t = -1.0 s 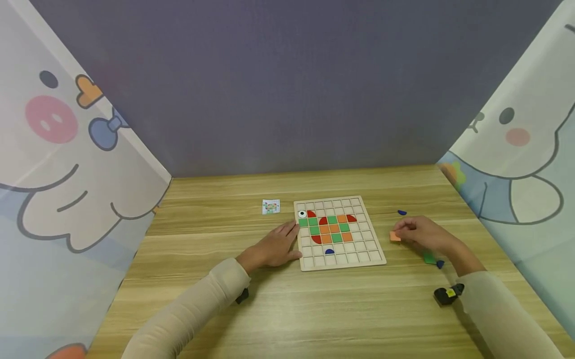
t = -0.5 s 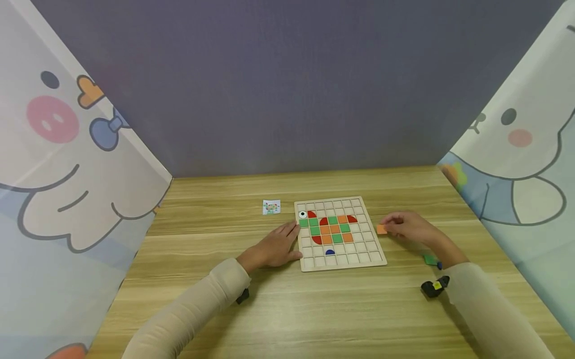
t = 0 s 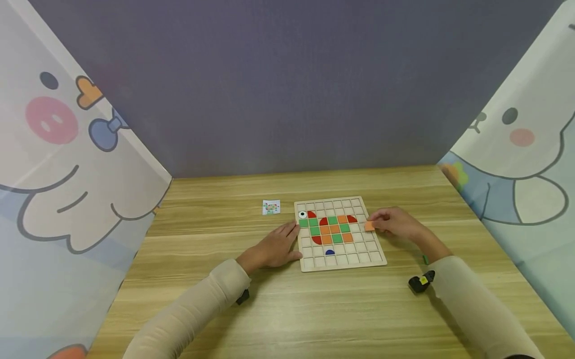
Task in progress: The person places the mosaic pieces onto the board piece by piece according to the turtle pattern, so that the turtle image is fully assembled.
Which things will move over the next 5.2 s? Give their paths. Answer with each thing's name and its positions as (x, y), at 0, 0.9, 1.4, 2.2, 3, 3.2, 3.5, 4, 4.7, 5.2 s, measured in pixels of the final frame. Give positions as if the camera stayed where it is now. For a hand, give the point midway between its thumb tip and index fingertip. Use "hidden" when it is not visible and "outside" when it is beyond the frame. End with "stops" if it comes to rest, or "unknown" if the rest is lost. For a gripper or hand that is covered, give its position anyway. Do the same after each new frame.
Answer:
orange square tile: (369, 226) (355, 227) stops
right hand: (373, 225) (359, 224) (358, 224) (368, 224) (401, 230) (408, 234) (416, 239) (428, 249) (435, 263) (433, 263)

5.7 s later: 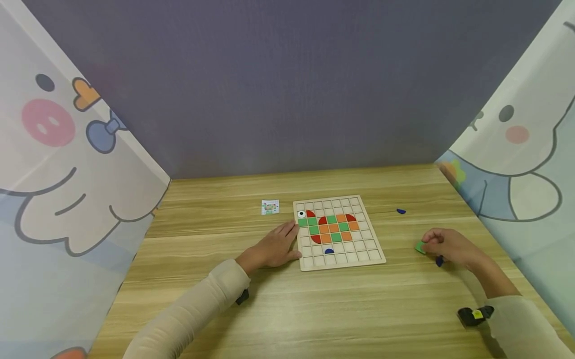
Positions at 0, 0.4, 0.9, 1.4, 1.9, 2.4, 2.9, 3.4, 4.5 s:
green square tile: (420, 247) (412, 239) (401, 235) (385, 232) (370, 231) (361, 234) stops
right hand: (427, 249) (417, 239) (405, 232) (390, 230) (374, 229) (364, 232) (360, 233) (364, 229) (403, 213)

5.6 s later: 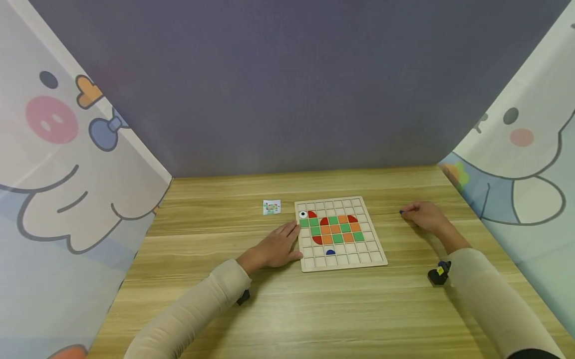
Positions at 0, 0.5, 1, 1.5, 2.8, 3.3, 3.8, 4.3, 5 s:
blue semicircle tile: (402, 211) (403, 212) (398, 217) (387, 222) (367, 246) (362, 248) stops
right hand: (407, 215) (409, 213) (404, 217) (393, 224) (370, 248) (367, 251) (367, 250) (384, 247) (420, 249)

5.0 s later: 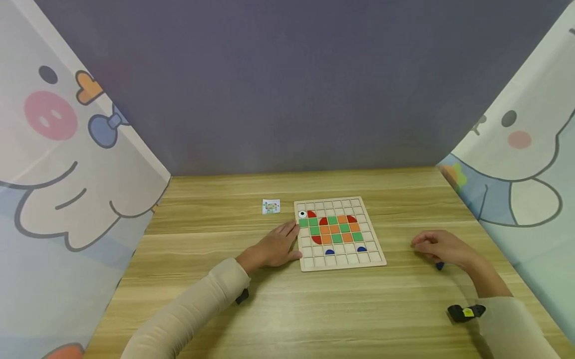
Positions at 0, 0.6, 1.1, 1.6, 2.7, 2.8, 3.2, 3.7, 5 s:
blue pointed tile: (440, 265) (440, 265) (438, 264) (435, 260) (421, 247) (419, 245) (404, 235) (388, 229) (366, 227)
right hand: (418, 249) (442, 259) (446, 268) (443, 265) (428, 253) (425, 249) (410, 238) (393, 230) (371, 227)

